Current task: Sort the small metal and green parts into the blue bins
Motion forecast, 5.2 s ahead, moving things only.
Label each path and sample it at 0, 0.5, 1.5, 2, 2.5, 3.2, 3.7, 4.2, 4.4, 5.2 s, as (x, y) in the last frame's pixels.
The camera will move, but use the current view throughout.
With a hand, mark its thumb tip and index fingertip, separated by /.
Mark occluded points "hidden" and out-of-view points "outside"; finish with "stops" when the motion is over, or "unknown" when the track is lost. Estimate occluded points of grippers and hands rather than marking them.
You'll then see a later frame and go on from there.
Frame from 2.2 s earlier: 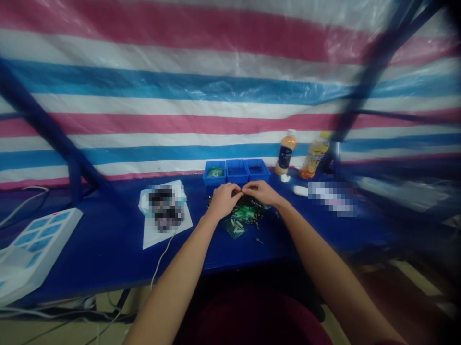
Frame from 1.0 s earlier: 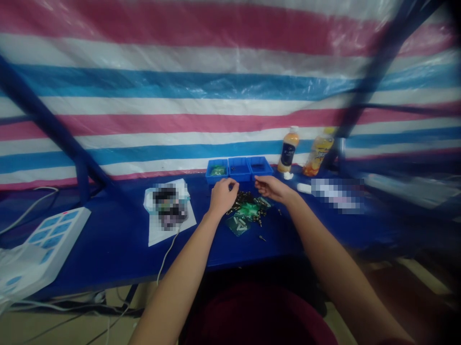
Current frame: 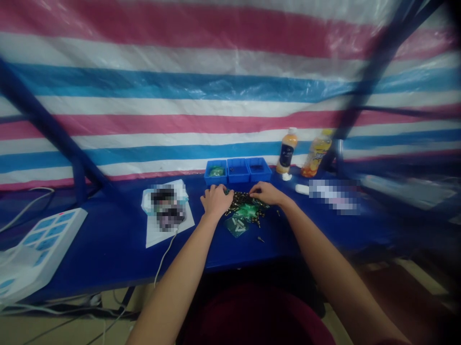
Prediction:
small clear plastic bag of parts: (262, 204) (262, 204) (262, 204) (262, 204) (259, 200) (258, 181) (243, 183) (239, 171) (238, 174) (240, 184)
left hand: (233, 190)/(227, 192) (233, 188)/(227, 190) (227, 188)/(223, 190) (228, 189)/(223, 190) (228, 189)/(223, 190) (235, 183)/(232, 181) (242, 185)/(241, 184) (236, 175)/(235, 180) (237, 179)/(235, 184) (239, 176)/(237, 187)
right hand: (251, 196)/(250, 196) (253, 181)/(257, 188) (265, 170)/(263, 174) (264, 204)/(259, 196) (264, 204)/(260, 195) (257, 183)/(255, 167) (246, 184)/(244, 177) (239, 173)/(238, 178) (241, 175)/(241, 182) (244, 176)/(243, 188)

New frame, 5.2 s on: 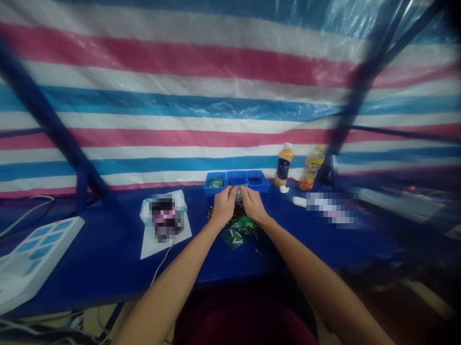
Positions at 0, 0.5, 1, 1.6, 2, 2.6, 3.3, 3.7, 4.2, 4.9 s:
small clear plastic bag of parts: (238, 195) (240, 190) (216, 180) hidden hidden hidden hidden hidden hidden hidden
left hand: (237, 188)/(235, 198) (238, 188)/(237, 199) (212, 173)/(209, 181) (222, 180)/(216, 179) (232, 188)/(232, 189) (239, 200)/(239, 199) (239, 202)/(240, 201) (240, 203)/(241, 201) (241, 203)/(242, 201) (241, 201)/(242, 196)
right hand: (242, 187)/(241, 199) (248, 182)/(246, 195) (241, 187)/(243, 196) (247, 206)/(244, 202) (250, 206)/(246, 206) (246, 204)/(245, 204) (246, 204)/(244, 204) (245, 205)/(244, 204) (247, 203)/(241, 202) (240, 197)/(238, 192)

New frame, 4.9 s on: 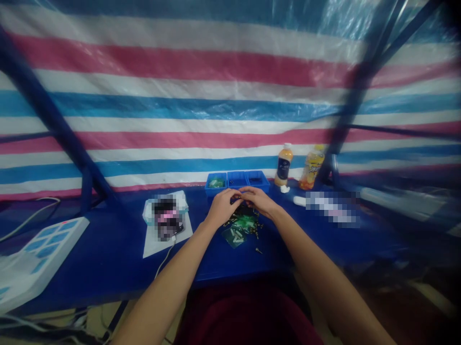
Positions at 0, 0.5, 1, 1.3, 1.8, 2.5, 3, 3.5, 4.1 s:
left hand: (242, 200)/(242, 196) (239, 197)/(239, 195) (233, 189)/(231, 193) (227, 191)/(225, 193) (231, 196)/(229, 198) (241, 200)/(243, 199) (229, 186)/(225, 172) (227, 185)/(219, 170) (233, 195)/(234, 193)
right hand: (241, 197)/(239, 192) (238, 196)/(239, 200) (242, 187)/(241, 187) (254, 197)/(250, 197) (252, 205)/(250, 207) (241, 198)/(242, 195) (247, 190)/(249, 195) (256, 184)/(257, 189) (254, 208)/(254, 209)

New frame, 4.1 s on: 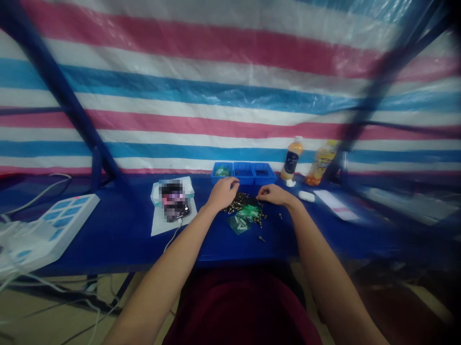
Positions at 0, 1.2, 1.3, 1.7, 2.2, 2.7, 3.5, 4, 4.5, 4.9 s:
left hand: (238, 184)/(240, 182) (246, 186)/(244, 193) (246, 185)/(244, 192) (245, 183)/(243, 193) (245, 183)/(242, 193) (236, 187)/(235, 189) (242, 191)/(235, 192) (243, 192)/(234, 192) (236, 184)/(236, 183) (235, 184)/(236, 185)
right hand: (259, 199)/(258, 200) (247, 188)/(245, 186) (248, 187)/(246, 184) (246, 184)/(248, 190) (249, 178)/(250, 187) (250, 191)/(248, 190) (252, 197)/(250, 199) (248, 189)/(250, 189) (249, 183)/(248, 181) (252, 181)/(254, 191)

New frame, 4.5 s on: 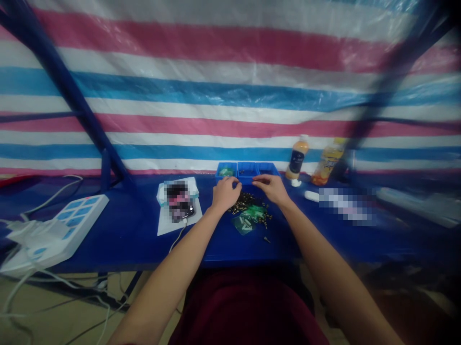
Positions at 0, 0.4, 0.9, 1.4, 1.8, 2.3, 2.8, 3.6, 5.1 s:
left hand: (240, 184)/(240, 183) (239, 183)/(240, 184) (240, 184)/(240, 184) (242, 196)/(246, 194) (242, 197)/(245, 196) (242, 197)/(244, 197) (242, 197)/(245, 197) (245, 194)/(245, 195) (246, 196)/(246, 195)
right hand: (253, 183)/(252, 180) (257, 180)/(259, 190) (261, 180)/(262, 179) (254, 196)/(254, 196) (250, 198)/(248, 194) (250, 196)/(247, 194) (251, 196)/(250, 196) (252, 189)/(249, 191) (259, 173)/(257, 179)

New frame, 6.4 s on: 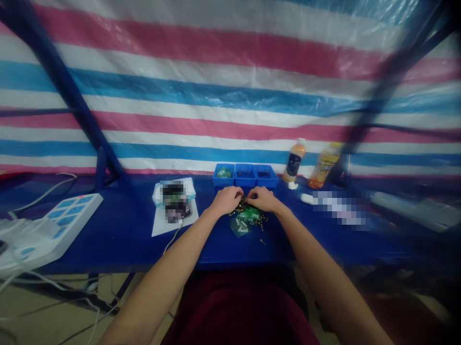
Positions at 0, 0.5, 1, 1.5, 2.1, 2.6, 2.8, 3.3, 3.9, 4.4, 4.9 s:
right hand: (246, 201)/(248, 201) (248, 189)/(251, 193) (267, 174)/(266, 179) (245, 204)/(245, 202) (246, 205)/(245, 205) (247, 204)/(243, 204) (246, 204)/(245, 203) (247, 204)/(246, 204) (248, 199)/(246, 201) (248, 197)/(245, 198) (247, 196)/(244, 195)

